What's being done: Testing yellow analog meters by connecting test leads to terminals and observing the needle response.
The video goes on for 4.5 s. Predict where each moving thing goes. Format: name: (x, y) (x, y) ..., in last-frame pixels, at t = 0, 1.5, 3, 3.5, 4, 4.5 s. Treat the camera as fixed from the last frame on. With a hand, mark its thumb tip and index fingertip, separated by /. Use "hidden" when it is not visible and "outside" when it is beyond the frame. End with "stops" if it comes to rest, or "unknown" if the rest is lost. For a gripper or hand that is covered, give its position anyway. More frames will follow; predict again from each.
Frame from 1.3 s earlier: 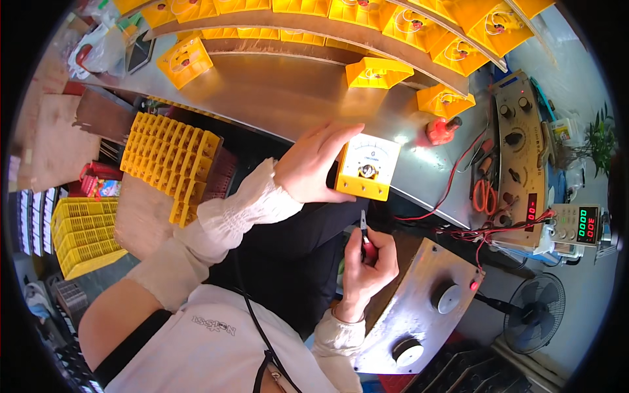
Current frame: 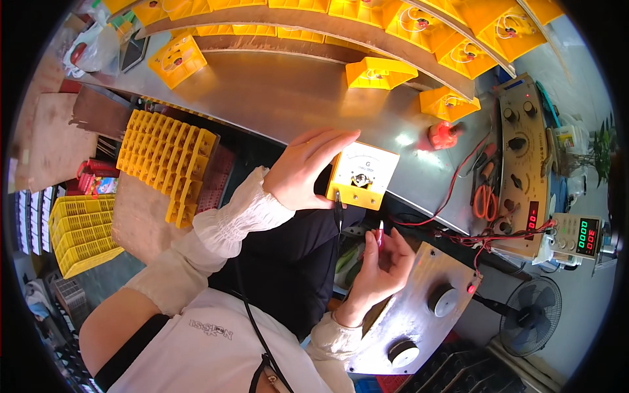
yellow analog meter: (362, 176) (413, 347) (410, 344) (422, 290) (349, 170) (349, 172)
red alligator clip test lead: (379, 239) hidden hidden hidden (357, 211) (358, 215)
black alligator clip test lead: (338, 211) hidden hidden hidden (324, 206) (324, 209)
left hand: (331, 201)/(355, 135) (352, 260)/(360, 260) (346, 233)/(341, 237) (340, 271)/(383, 246) (326, 202)/(339, 125) (326, 204)/(339, 128)
right hand: (371, 236)/(384, 235) (399, 338)/(415, 355) (399, 340)/(414, 355) (395, 287)/(425, 305) (342, 217)/(382, 203) (344, 223)/(375, 216)

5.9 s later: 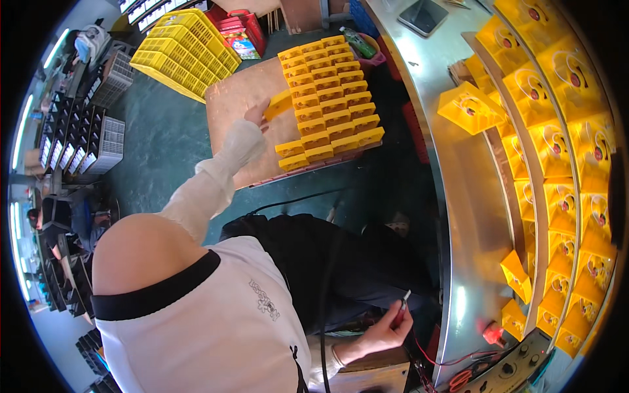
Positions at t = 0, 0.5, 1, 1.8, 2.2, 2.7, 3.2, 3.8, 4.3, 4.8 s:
yellow analog meter: (279, 104) (294, 107) hidden hidden hidden hidden hidden hidden hidden hidden
yellow analog meter: (516, 275) (516, 275) (516, 275) (485, 296) (456, 315) (453, 316) (452, 317) (432, 329) outside outside
red alligator clip test lead: (400, 312) (386, 321) (392, 330) (385, 342) (411, 327) (412, 329) (420, 335) hidden hidden hidden
black alligator clip test lead: hidden hidden (400, 319) (394, 331) (423, 315) (419, 315) (422, 318) (403, 332) hidden hidden
left hand: (271, 102)/(270, 104) (293, 118)/(294, 113) (514, 276)/(533, 272) (455, 296)/(490, 300) (424, 304)/(481, 294) (421, 302)/(479, 295) (418, 300)/(479, 297) (406, 310)/(456, 318) (377, 334)/(381, 336) (360, 317)/(375, 323)
right hand: (400, 303)/(405, 305) (387, 313)/(390, 315) (393, 319)/(400, 322) (390, 328)/(397, 331) (414, 315)/(418, 323) (411, 318)/(420, 327) (418, 332)/(420, 338) (404, 312)/(431, 343) (311, 388)/outside (313, 389)/outside

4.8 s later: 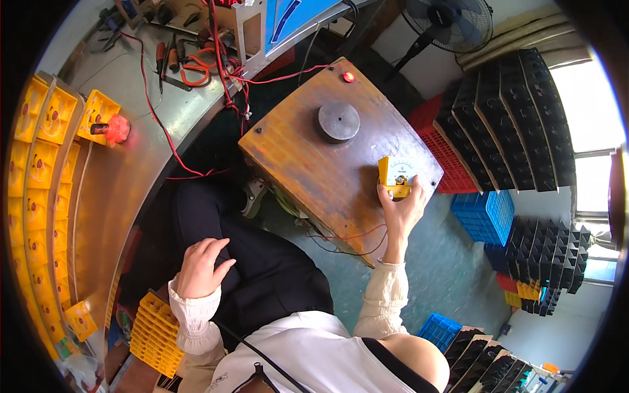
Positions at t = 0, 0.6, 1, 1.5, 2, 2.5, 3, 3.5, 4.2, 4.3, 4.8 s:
yellow analog meter: (397, 176) (397, 176) (402, 177) (220, 193) (129, 244) (129, 244) (127, 250) (172, 369) hidden hidden hidden
red alligator clip test lead: hidden hidden hidden hidden (166, 238) (167, 234) (190, 218) (204, 216) (215, 224) (213, 225) (237, 220)
left hand: (229, 261)/(224, 240) (224, 262)/(217, 228) (226, 261)/(220, 229) (213, 257)/(175, 227) (156, 260)/(102, 249) (156, 257)/(102, 248) (156, 256)/(105, 260) (181, 369)/(181, 375) outside unknown
right hand: (383, 187)/(417, 177) (382, 188)/(417, 176) (387, 190)/(420, 177) (222, 227)/(239, 176) (174, 247)/(165, 230) (172, 242)/(170, 229) (188, 231)/(186, 222) (195, 225)/(197, 215) (206, 232)/(207, 222) (204, 233)/(205, 223) (228, 226)/(228, 217)

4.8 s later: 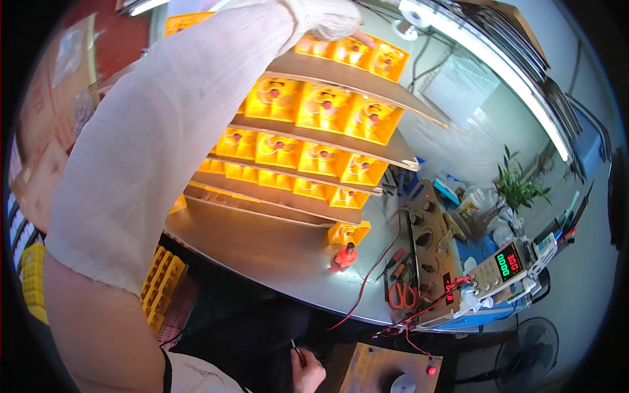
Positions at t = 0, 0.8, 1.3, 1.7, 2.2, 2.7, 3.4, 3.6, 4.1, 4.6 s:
yellow analog meter: (313, 44) (310, 43) (268, 38) (270, 214) (273, 250) (273, 276) (271, 284) (270, 283) (269, 282) (264, 280)
yellow analog meter: (352, 52) (352, 47) (328, 32) (447, 223) (311, 254) (309, 260) stops
bunch of yellow analog meters: hidden hidden (337, 8) (412, 134) (316, 228) (305, 228) stops
red alligator clip test lead: (301, 358) (315, 360) (321, 364) (317, 360) (293, 381) (308, 341) (273, 316) (283, 320) (286, 312) (280, 310)
black alligator clip test lead: hidden hidden hidden hidden hidden (303, 330) (258, 308) (254, 306) stops
left hand: (366, 41)/(357, 19) (347, 47)/(332, 20) (335, 48)/(333, 10) (377, 247)/(392, 130) (311, 263)/(305, 225) (266, 302)/(281, 260) (260, 300)/(257, 250) stops
right hand: (294, 352)/(299, 350) (308, 354)/(314, 351) (314, 358)/(320, 356) (312, 356)/(318, 355) (287, 377)/(293, 375) (299, 333)/(306, 329) (260, 314)/(270, 314) (273, 319)/(285, 319) (283, 314)/(289, 315) (271, 311)/(289, 302)

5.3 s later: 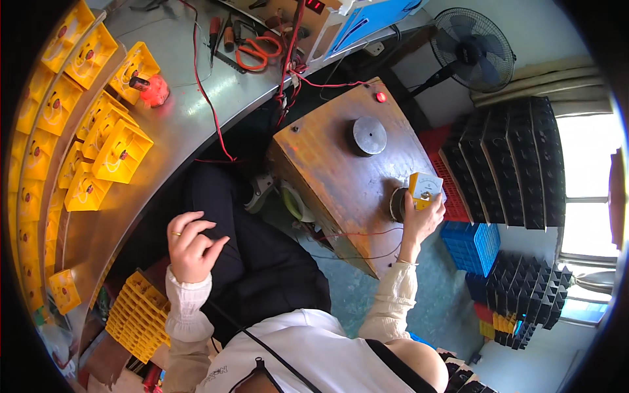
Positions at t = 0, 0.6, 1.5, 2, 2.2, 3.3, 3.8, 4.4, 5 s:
yellow analog meter: (426, 190) (187, 213) (141, 224) (141, 222) (135, 230) (168, 358) hidden hidden hidden
yellow analog meter: (86, 188) (86, 188) (86, 188) (86, 188) (86, 188) (86, 188) (95, 185) (137, 217) (137, 215)
red alligator clip test lead: hidden hidden (192, 218) (196, 219) (212, 213) (224, 224) (227, 219) (183, 242) (187, 208)
black alligator clip test lead: hidden hidden (165, 258) (166, 257) (165, 255) hidden (212, 219) (170, 240) (162, 245)
left hand: (219, 237)/(208, 247) (209, 247)/(180, 223) (167, 244)/(111, 221) (168, 244)/(111, 219) (168, 241)/(110, 225) (168, 363)/(162, 367) (104, 201)/(86, 190) (165, 238)/(99, 221) (165, 241)/(100, 221)
right hand: (406, 194)/(441, 192) (203, 238)/(217, 186) (195, 230)/(196, 217) (188, 224)/(192, 214) (208, 222)/(211, 215) (221, 225)/(222, 217) (214, 227)/(212, 216) (173, 247)/(178, 240) (188, 215)/(191, 210)

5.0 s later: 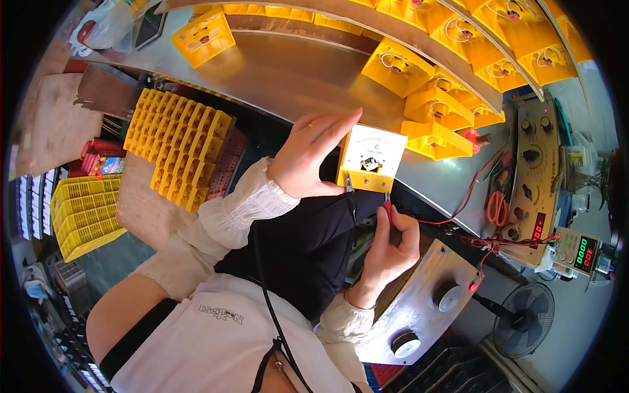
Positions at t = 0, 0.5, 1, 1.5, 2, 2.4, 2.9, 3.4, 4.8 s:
yellow analog meter: (371, 159) (368, 158) (369, 158) (196, 106) (165, 170) hidden hidden hidden hidden
yellow analog meter: (436, 140) (436, 140) (436, 140) (436, 140) (436, 140) (436, 140) (435, 181) (389, 170) (387, 169)
red alligator clip test lead: (387, 208) (384, 202) (385, 202) (346, 212) (375, 223) (364, 229) (391, 269) (376, 239) (396, 212)
black alligator clip test lead: (351, 196) (348, 194) (350, 197) (353, 205) (356, 211) (358, 216) (388, 255) (371, 220) (362, 207)
left hand: (338, 186)/(360, 114) (338, 185)/(357, 111) (341, 185)/(357, 113) (196, 139)/(151, 122) (156, 180)/(151, 175) (194, 126)/(178, 115) (420, 193)/(455, 177) (371, 194)/(393, 132) (366, 198)/(385, 127)
right hand: (379, 209)/(387, 214) (375, 204)/(387, 201) (381, 206)/(391, 203) (335, 209)/(344, 204) (365, 216)/(370, 212) (355, 221)/(363, 215) (383, 254)/(392, 251) (362, 222)/(374, 227) (388, 212)/(398, 214)

